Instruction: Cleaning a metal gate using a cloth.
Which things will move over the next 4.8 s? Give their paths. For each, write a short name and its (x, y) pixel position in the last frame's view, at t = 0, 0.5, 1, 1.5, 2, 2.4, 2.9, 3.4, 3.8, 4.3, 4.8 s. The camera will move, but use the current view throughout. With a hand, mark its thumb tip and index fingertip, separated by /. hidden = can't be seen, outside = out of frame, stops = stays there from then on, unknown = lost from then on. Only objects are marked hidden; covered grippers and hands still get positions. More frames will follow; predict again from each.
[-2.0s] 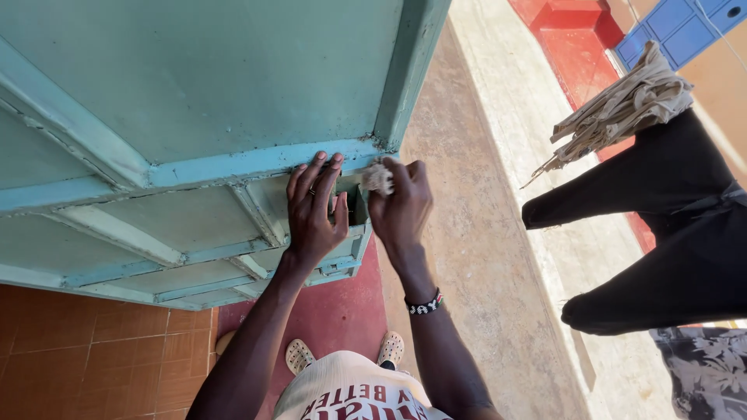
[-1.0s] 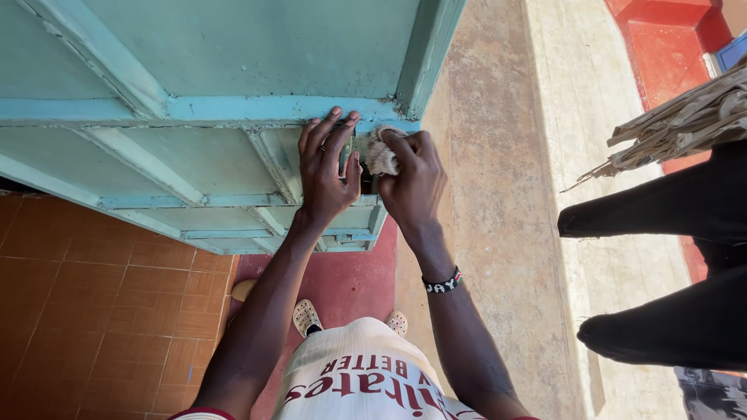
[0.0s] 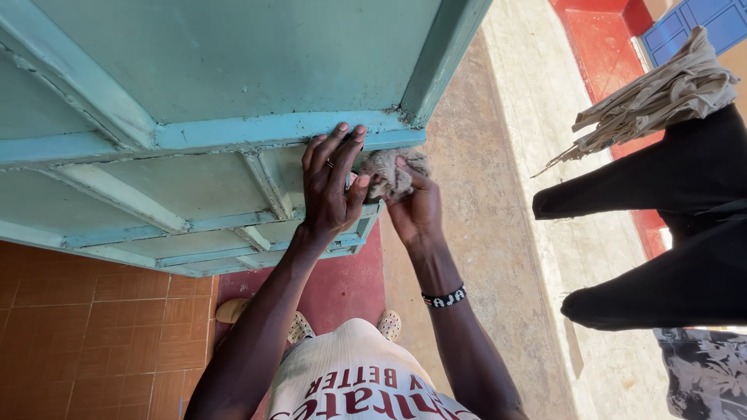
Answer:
beige cleaning cloth: (392, 173) (383, 171) (398, 170) (396, 171) (380, 176) (393, 168) (374, 171) (384, 169) (410, 150) (387, 171) (416, 128)
left hand: (363, 173)/(358, 137) (367, 175)/(355, 137) (363, 175)/(353, 138) (361, 177)/(352, 140) (360, 178)/(351, 141) (364, 174)/(355, 139) (365, 172)/(357, 138) (359, 177)/(355, 139) (361, 184)/(358, 144) (360, 173)/(358, 146) (370, 182)/(377, 153)
right hand: (402, 160)/(394, 149) (391, 157)/(382, 144) (403, 161)/(395, 151) (405, 160)/(398, 150) (387, 163)/(380, 154) (403, 156)/(395, 149) (378, 160)/(371, 147) (382, 175)/(379, 163) (411, 167)/(413, 136) (402, 186)/(403, 156) (417, 135)/(436, 101)

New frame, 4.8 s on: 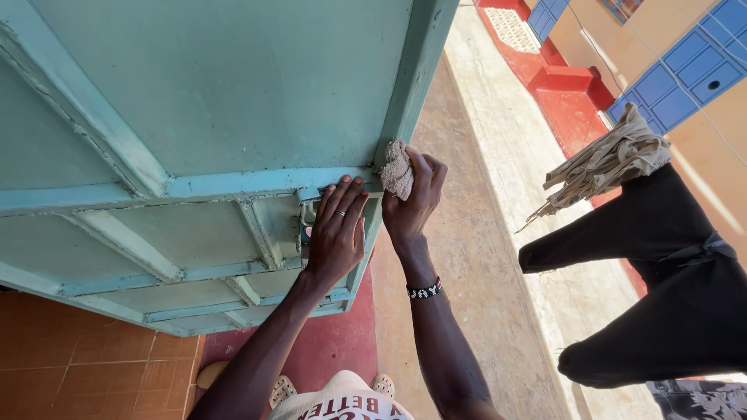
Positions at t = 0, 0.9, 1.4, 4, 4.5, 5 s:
beige cleaning cloth: (397, 170) (408, 117) (401, 121) outside outside outside
left hand: (360, 218)/(365, 193) (360, 217)/(362, 198) (360, 217)/(360, 198) outside outside (344, 9)/outside
right hand: (398, 177)/(411, 148) (404, 117)/(423, 114) (397, 116)/(415, 103) outside outside outside

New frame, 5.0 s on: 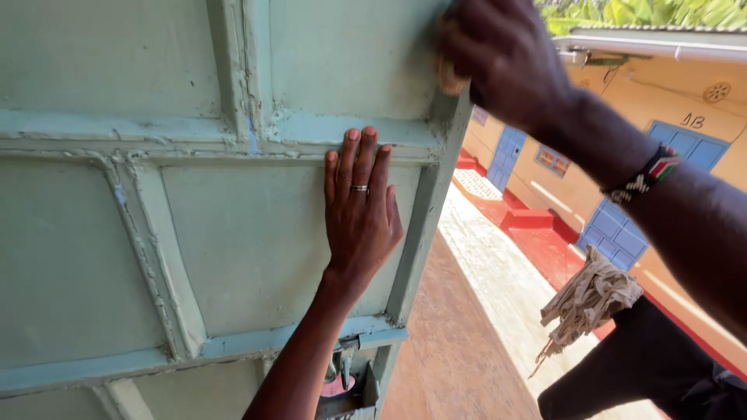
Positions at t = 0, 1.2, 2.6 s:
beige cleaning cloth: (451, 68) outside hidden
left hand: (389, 187)/(383, 146) (393, 162)/(392, 136) (384, 162)/(383, 137)
right hand: (472, 53)/(451, 41) outside (475, 88)/(474, 62)

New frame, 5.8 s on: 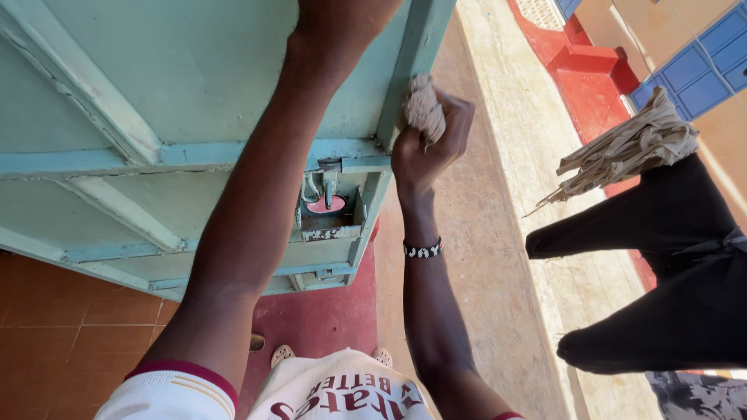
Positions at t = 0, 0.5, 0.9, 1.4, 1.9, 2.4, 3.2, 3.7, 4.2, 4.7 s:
beige cleaning cloth: (424, 110) (399, 158) (390, 156) (392, 175) (389, 180) (382, 182) (402, 182) (410, 182) (404, 186) (405, 187)
right hand: (425, 118)/(431, 93) (406, 168)/(410, 143) (400, 171)/(398, 145) (390, 183)/(398, 167) (387, 188)/(398, 172) (382, 187)/(389, 172) (395, 184)/(407, 175) (396, 180)/(406, 174) (397, 178)/(404, 178) (416, 178)/(410, 167)

